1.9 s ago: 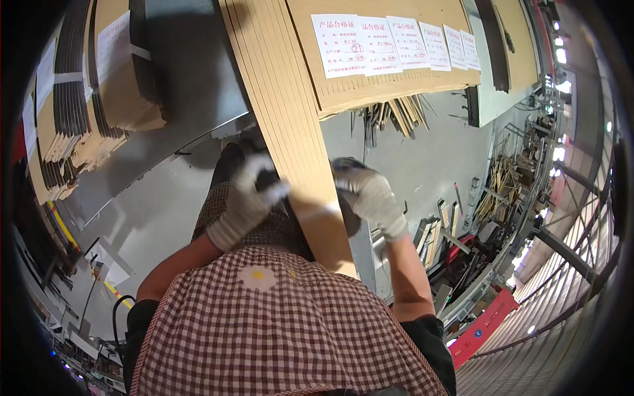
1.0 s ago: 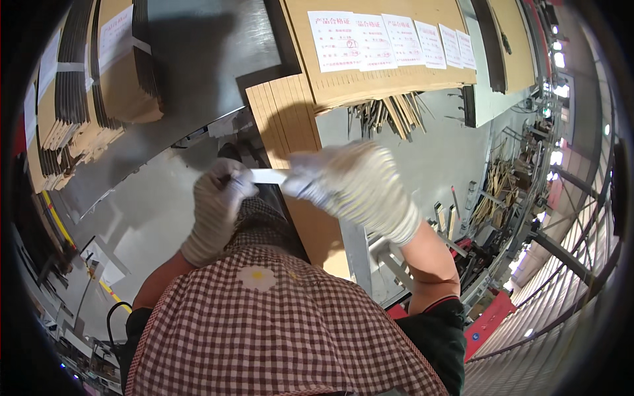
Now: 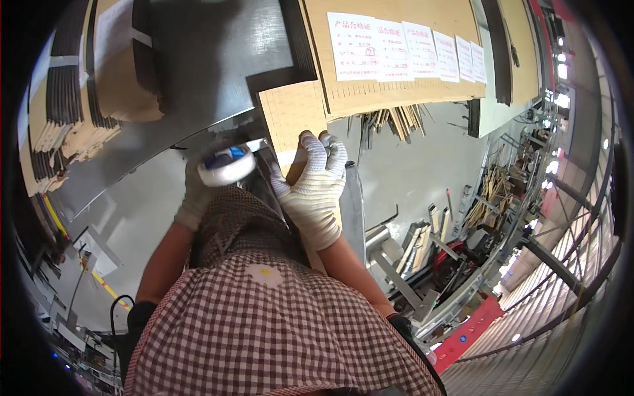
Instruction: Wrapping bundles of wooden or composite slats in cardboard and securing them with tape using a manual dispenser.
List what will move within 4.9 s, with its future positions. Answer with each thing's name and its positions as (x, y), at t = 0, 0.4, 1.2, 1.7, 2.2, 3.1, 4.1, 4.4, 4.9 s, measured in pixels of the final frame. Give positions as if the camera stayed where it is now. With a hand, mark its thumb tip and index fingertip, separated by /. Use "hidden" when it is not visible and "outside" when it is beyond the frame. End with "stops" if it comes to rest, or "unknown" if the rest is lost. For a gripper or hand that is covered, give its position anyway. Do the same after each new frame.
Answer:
white tape roll: (226, 165) (272, 198) (373, 263) (386, 336) (285, 285) hidden (319, 217) (372, 218) (363, 216)
bundle of tan slats: (310, 193) (322, 217) (322, 250) (363, 309) (253, 328) (322, 342) outside outside outside
white label with red print: (353, 47) (353, 47) (353, 47) (353, 47) (353, 47) (353, 47) (353, 47) (353, 47) (322, 26)
left hand: (232, 149)/(240, 132) (306, 170)/(321, 141) (332, 259)/(346, 259) (359, 326)/(396, 300) (243, 308)/(245, 291) (298, 365)/(316, 363) (164, 114)/(197, 100) (143, 106)/(161, 92) (324, 68)/(323, 36)
right hand: (275, 169)/(307, 134) (304, 183)/(302, 160) (384, 283)/(402, 237) (393, 351)/(401, 336) (244, 309)/(263, 281) (345, 317)/(355, 282) (331, 235)/(338, 224) (362, 216)/(363, 213) (361, 210)/(358, 214)

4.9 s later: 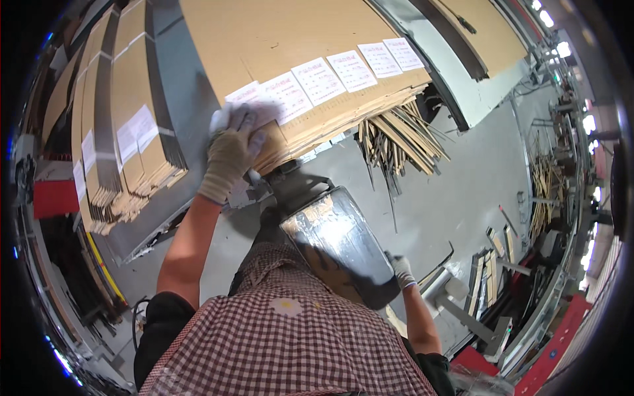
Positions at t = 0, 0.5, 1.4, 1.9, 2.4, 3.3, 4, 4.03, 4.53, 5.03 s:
white tape roll: (390, 259) (380, 246) (328, 181) (301, 204) (322, 165) (300, 197) (340, 228) (342, 229) (365, 246) (326, 201)
bundle of tan slats: hidden (230, 84) (247, 121) (242, 122) (253, 125) (243, 117) (256, 123) (254, 120) (278, 176) (281, 173)
white label with red print: (248, 104) (252, 113) (278, 177) (277, 177) (285, 179) (285, 169) (298, 183) (296, 182) (352, 305) (360, 310)
left hand: (260, 133)/(252, 110) (254, 110)/(245, 108) (306, 197)/(277, 159) (268, 213)/(262, 215) (284, 198)/(284, 188) (290, 198)/(285, 182) (267, 154)/(245, 138) (267, 152)/(245, 137) (279, 211)/(280, 203) (252, 164)/(269, 153)
right hand: (386, 253)/(387, 259) (322, 155)/(306, 147) (332, 206)/(338, 152) (293, 216)/(291, 196) (279, 210)/(302, 172) (284, 211)/(299, 172) (324, 187)/(329, 180) (321, 184)/(326, 178) (357, 249)/(352, 239) (321, 205)/(320, 196)

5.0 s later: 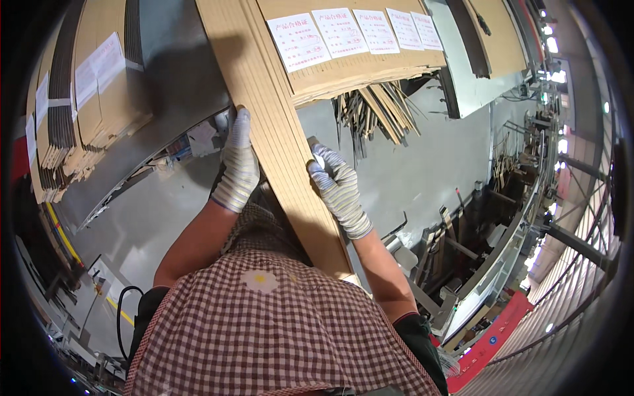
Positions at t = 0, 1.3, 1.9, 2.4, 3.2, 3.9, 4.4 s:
white tape roll: (317, 160) (325, 121) (245, 170) (342, 136) (324, 132) (324, 137) (328, 116)
bundle of tan slats: (272, 124) (271, 104) (273, 106) (272, 98) (307, 186) (307, 177) (304, 170)
left hand: (240, 109)/(258, 98) (270, 142)/(262, 130) (246, 154)/(249, 138) (294, 154)/(300, 126) (272, 110)/(271, 104) (244, 159)/(241, 162) (284, 134)/(284, 126)
right hand: (312, 164)/(311, 155) (269, 164)/(292, 129) (268, 160)/(293, 125) (332, 136)/(334, 128) (330, 158)/(322, 146) (310, 147)/(308, 123) (275, 159)/(295, 121)

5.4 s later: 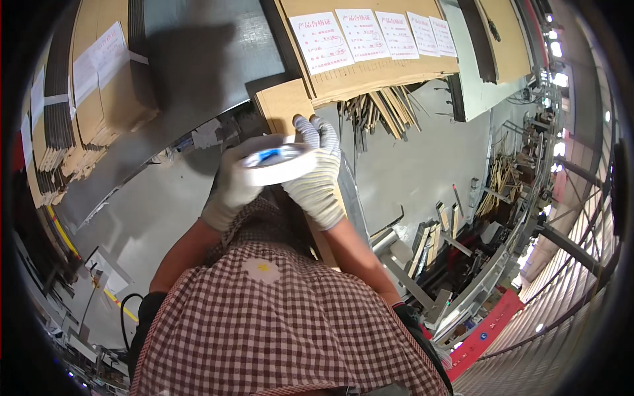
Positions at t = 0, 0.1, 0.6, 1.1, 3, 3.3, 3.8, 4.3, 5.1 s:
white tape roll: (277, 163) (303, 146) (322, 136) hidden (342, 17) (351, 20) stops
bundle of tan slats: (312, 193) (320, 198) (321, 204) (311, 207) (253, 188) (251, 184) (250, 176) (254, 179) (248, 174)
left hand: (278, 159)/(282, 140) (299, 149)/(301, 132) (308, 164)/(314, 131) (277, 148)/(285, 128) (193, 107)/(202, 99) (198, 108)/(206, 96) (197, 107)/(210, 96) (203, 106)/(207, 87) (190, 86)/(208, 76)
right hand: (276, 157)/(302, 120) (286, 167)/(322, 119) (318, 140)/(320, 133) (297, 151)/(294, 123) (289, 65)/(297, 29) (228, 120)/(221, 105) (221, 120)/(220, 120) (224, 148)/(217, 123) (222, 137)/(226, 113)

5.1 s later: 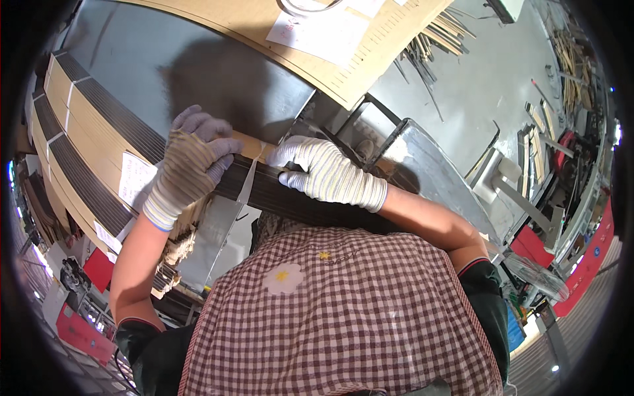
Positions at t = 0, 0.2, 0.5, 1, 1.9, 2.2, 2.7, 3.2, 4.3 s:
white tape roll: (311, 4) (311, 4) (311, 4) (311, 4) (349, 177) (366, 168) (373, 105) (299, 181) (474, 227)
bundle of tan slats: (322, 203) (322, 205) (325, 190) (358, 181) (380, 213) (380, 213) (367, 171) (368, 176) (426, 211)
left hand: (224, 158)/(231, 142) (246, 186)/(259, 157) (253, 165)/(268, 145) (290, 167)/(262, 141) (344, 192)/(325, 163) (308, 182)/(312, 183) (349, 117)/(342, 106) (292, 170)/(299, 151) (423, 228)/(446, 209)
right hand: (282, 182)/(271, 160) (278, 190)/(271, 166) (332, 210)/(322, 152) (365, 211)/(372, 155) (366, 208)/(361, 189) (353, 175)/(367, 152) (335, 166)/(341, 134) (332, 159)/(342, 132) (485, 230)/(486, 193)

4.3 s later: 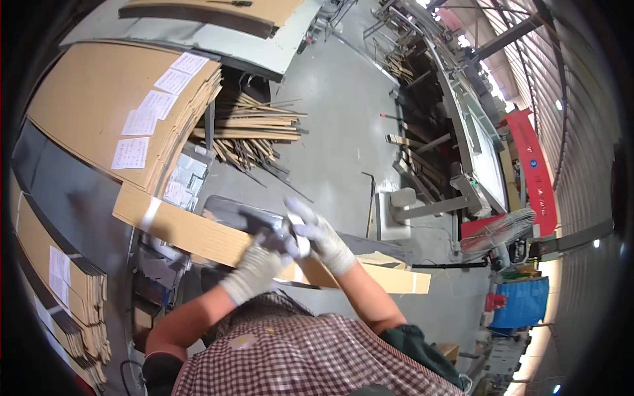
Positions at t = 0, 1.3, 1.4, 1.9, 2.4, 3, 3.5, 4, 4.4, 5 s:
white tape roll: (296, 234) (277, 332) (269, 328) (260, 318) (249, 305) (235, 286) (329, 211) (267, 199) (189, 181) (202, 174)
bundle of tan slats: (263, 254) (286, 376) (275, 368) (293, 292) (209, 269) (39, 258) (36, 234) (41, 216) stops
bundle of tan slats: hidden hidden hidden hidden hidden hidden hidden hidden (86, 144) (118, 165)
white label with red print: hidden hidden hidden hidden hidden (86, 296) (67, 262) (59, 264) stops
white label with red print: (130, 152) (130, 152) (130, 152) (130, 152) (130, 152) (130, 152) (130, 152) (129, 160) (126, 165) (154, 176)
left hand: (282, 275)/(286, 246) (292, 385)/(261, 378) (293, 385)/(258, 374) (321, 358)/(300, 340) (337, 303)/(292, 271) unknown
right hand: (298, 225)/(284, 200) (288, 367)/(267, 339) (289, 366)/(267, 339) (339, 289)/(313, 250) (434, 259)/(410, 233) (258, 272)/(241, 283) (319, 204)/(321, 207) (313, 205)/(322, 206) (188, 155)/(185, 165) (192, 162)/(188, 173)

